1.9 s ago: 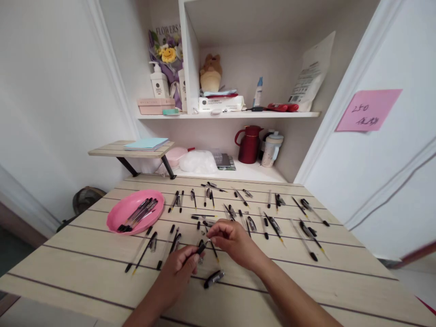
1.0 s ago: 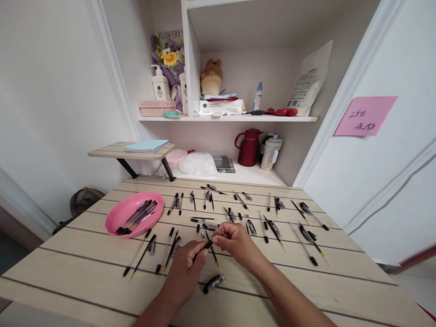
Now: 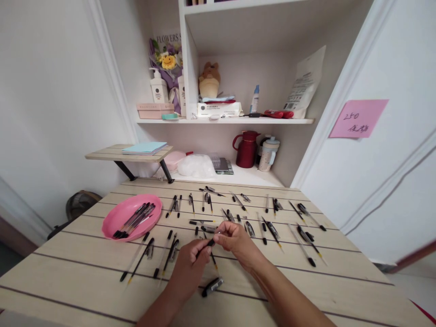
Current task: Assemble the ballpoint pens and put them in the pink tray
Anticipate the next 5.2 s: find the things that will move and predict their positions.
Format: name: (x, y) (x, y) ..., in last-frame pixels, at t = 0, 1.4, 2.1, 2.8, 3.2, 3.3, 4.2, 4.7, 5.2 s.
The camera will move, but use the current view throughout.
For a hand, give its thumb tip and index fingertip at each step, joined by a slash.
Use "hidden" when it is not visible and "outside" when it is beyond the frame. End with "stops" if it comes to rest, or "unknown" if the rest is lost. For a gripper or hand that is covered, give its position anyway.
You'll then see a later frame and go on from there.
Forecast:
clear pen barrel with black grip: (207, 245) (198, 240) (209, 241) (207, 245) (157, 218) (141, 211) hidden hidden hidden
clear and black pen cap: (212, 287) (216, 240) (221, 228) (216, 232) (168, 206) (149, 204) hidden hidden hidden
clear pen barrel with black grip: hidden hidden hidden hidden (192, 250) (192, 250) (194, 246) (196, 242) (199, 235)
black ink refill with yellow end: (213, 256) (213, 256) (213, 256) (213, 256) (213, 256) (213, 256) (213, 256) (207, 243) (216, 232)
left hand: (210, 247)/(215, 249) (203, 242)/(206, 238) (208, 249)/(214, 246) (208, 252)/(215, 255) (155, 224)/(159, 218) (141, 219)/(144, 217) (192, 254)/(194, 249) (195, 246)/(195, 238) (201, 236)/(202, 233)
right hand: (215, 239)/(216, 236) (215, 249)/(213, 240) (223, 224)/(223, 222) (217, 232)/(215, 227) (214, 232)/(212, 235) (213, 234)/(212, 239) (216, 245)/(213, 249) (212, 254)/(216, 254) (225, 241)/(224, 245)

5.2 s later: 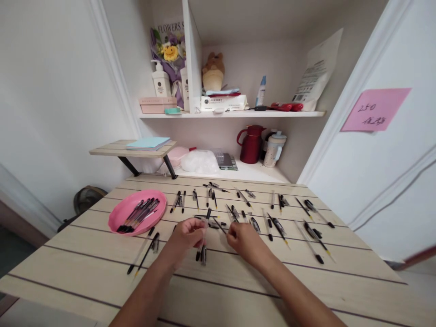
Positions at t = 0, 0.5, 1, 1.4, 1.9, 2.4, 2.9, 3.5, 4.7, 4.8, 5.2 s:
clear pen barrel with black grip: (204, 231) (219, 234) (219, 235) (219, 232) (192, 225) (172, 213) (171, 212) (172, 212) (203, 227) stops
black ink refill with yellow end: (221, 228) (253, 201) (251, 203) (234, 212) (196, 210) hidden hidden hidden hidden hidden hidden
small metal pen tip: hidden hidden hidden hidden hidden (205, 227) hidden hidden (212, 211) stops
clear and black pen cap: (204, 254) (204, 254) (204, 254) (204, 254) (204, 254) (204, 254) (212, 246) (215, 253) stops
left hand: (206, 231)/(207, 229) (219, 243)/(218, 240) (219, 243)/(218, 242) (218, 240)/(217, 238) (197, 224)/(197, 221) (175, 214)/(175, 211) (174, 214)/(174, 212) (175, 215)/(175, 212) (204, 233)/(204, 232) (205, 232)/(204, 233) (205, 232)/(206, 229)
right hand: (230, 237)/(229, 241) (249, 206)/(248, 204) (246, 209)/(245, 207) (233, 218)/(231, 214) (221, 219)/(219, 220) (208, 234)/(207, 237) (215, 254)/(211, 246) (206, 228)/(204, 230) (214, 213)/(212, 212) (214, 213)/(212, 213) (214, 213)/(215, 215)

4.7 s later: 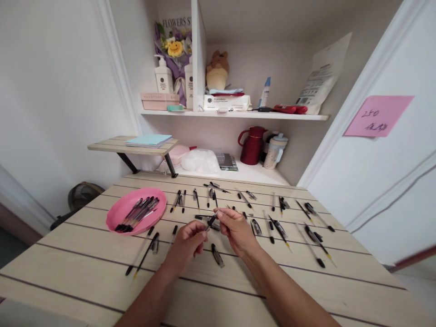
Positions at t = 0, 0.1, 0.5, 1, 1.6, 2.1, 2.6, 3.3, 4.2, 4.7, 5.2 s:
clear pen barrel with black grip: (207, 228) (207, 228) (207, 227) (209, 227) (208, 229) (206, 228) (201, 226) (207, 229) (205, 229) (205, 228) (195, 222)
clear and black pen cap: (217, 255) (217, 255) (217, 255) (217, 255) (217, 255) (217, 255) (215, 247) (224, 211) (216, 219) (217, 220) (206, 213)
left hand: (207, 234)/(206, 233) (208, 234)/(207, 234) (208, 233)/(208, 231) (210, 234)/(210, 232) (209, 235)/(208, 234) (207, 234)/(206, 234) (203, 230)/(199, 229) (208, 234)/(208, 231) (205, 234)/(209, 233) (203, 233)/(205, 233) (192, 227)/(194, 223)
right hand: (218, 214)/(216, 213) (218, 214)/(215, 214) (218, 214)/(218, 216) (218, 216)/(220, 216) (217, 217)/(220, 218) (217, 217)/(219, 218) (219, 252)/(215, 238) (225, 210)/(226, 207) (214, 219)/(215, 217) (216, 220)/(215, 218) (217, 218)/(217, 214)

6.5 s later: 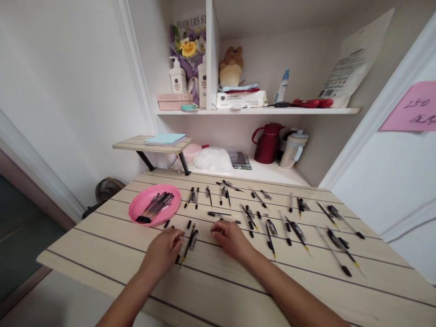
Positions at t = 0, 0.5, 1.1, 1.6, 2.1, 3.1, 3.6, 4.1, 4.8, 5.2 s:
clear pen barrel with black grip: (184, 240) (183, 241) (185, 236) (189, 235) (195, 235) (206, 226) (215, 230) (215, 230) (217, 221) (215, 219)
black ink refill with yellow end: (187, 245) (187, 245) (187, 245) (194, 233) (205, 230) (239, 204) (250, 198) (249, 199) (232, 204) hidden
clear and black pen cap: (193, 240) (198, 244) (207, 244) stops
left hand: (180, 240)/(185, 237) (178, 246)/(184, 245) (190, 241)/(188, 240) (190, 239)/(189, 241) (198, 234)/(199, 238) (203, 230)/(203, 232) (213, 232)/(214, 236) (212, 232)/(213, 236) (217, 225)/(215, 224) (214, 223)/(213, 223)
right hand: (214, 235)/(211, 235) (200, 246)/(199, 249) (211, 234)/(208, 234) (214, 230)/(209, 231) (209, 217)/(211, 223) (247, 190)/(247, 191) (261, 185)/(259, 183) (262, 184)/(259, 182) (228, 204)/(225, 203) (226, 205)/(221, 203)

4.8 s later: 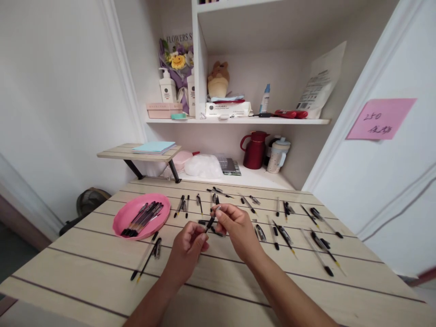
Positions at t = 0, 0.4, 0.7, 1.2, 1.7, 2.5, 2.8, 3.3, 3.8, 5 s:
clear pen barrel with black grip: (206, 231) (205, 229) (208, 217) (214, 218) (212, 219) (210, 221) (210, 220) (209, 220) (208, 218) (205, 218)
clear and black pen cap: (197, 253) (197, 253) (197, 253) (197, 253) (197, 253) (197, 253) (197, 253) (197, 253) (197, 253) (231, 201)
left hand: (206, 234)/(205, 233) (204, 233)/(203, 232) (209, 224)/(209, 222) (215, 222)/(213, 221) (213, 223)/(212, 223) (212, 223)/(210, 223) (212, 224)/(210, 224) (211, 224)/(208, 225) (209, 224)/(211, 220) (207, 221)/(208, 217)
right hand: (217, 212)/(214, 212) (215, 214)/(210, 212) (222, 208)/(218, 207) (226, 205)/(223, 202) (221, 210)/(221, 207) (219, 210)/(220, 207) (220, 209)/(224, 214) (219, 211)/(223, 214) (218, 211)/(220, 212) (232, 204)/(229, 198)

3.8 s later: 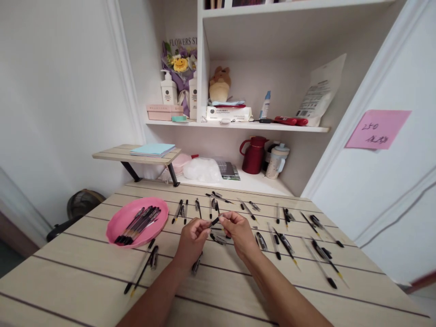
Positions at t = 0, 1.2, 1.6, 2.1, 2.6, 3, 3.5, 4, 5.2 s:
clear pen barrel with black grip: (208, 226) (206, 225) (210, 229) (210, 230) (208, 230) (203, 224) (140, 216) hidden hidden
clear and black pen cap: (196, 264) (233, 208) (226, 216) (221, 220) (219, 221) (213, 215) (149, 206) hidden hidden
left hand: (210, 232)/(211, 228) (208, 229)/(209, 225) (211, 233)/(213, 229) (213, 233)/(213, 230) (211, 233)/(213, 232) (207, 226)/(208, 224) (144, 216)/(147, 215) (143, 256)/(147, 257) (148, 264)/(149, 266)
right hand: (220, 218)/(221, 220) (234, 211)/(231, 204) (227, 219)/(224, 211) (221, 221)/(219, 215) (219, 221)/(218, 217) (228, 212)/(226, 207) (215, 228)/(212, 227) (210, 236)/(208, 238) (170, 257)/(163, 255)

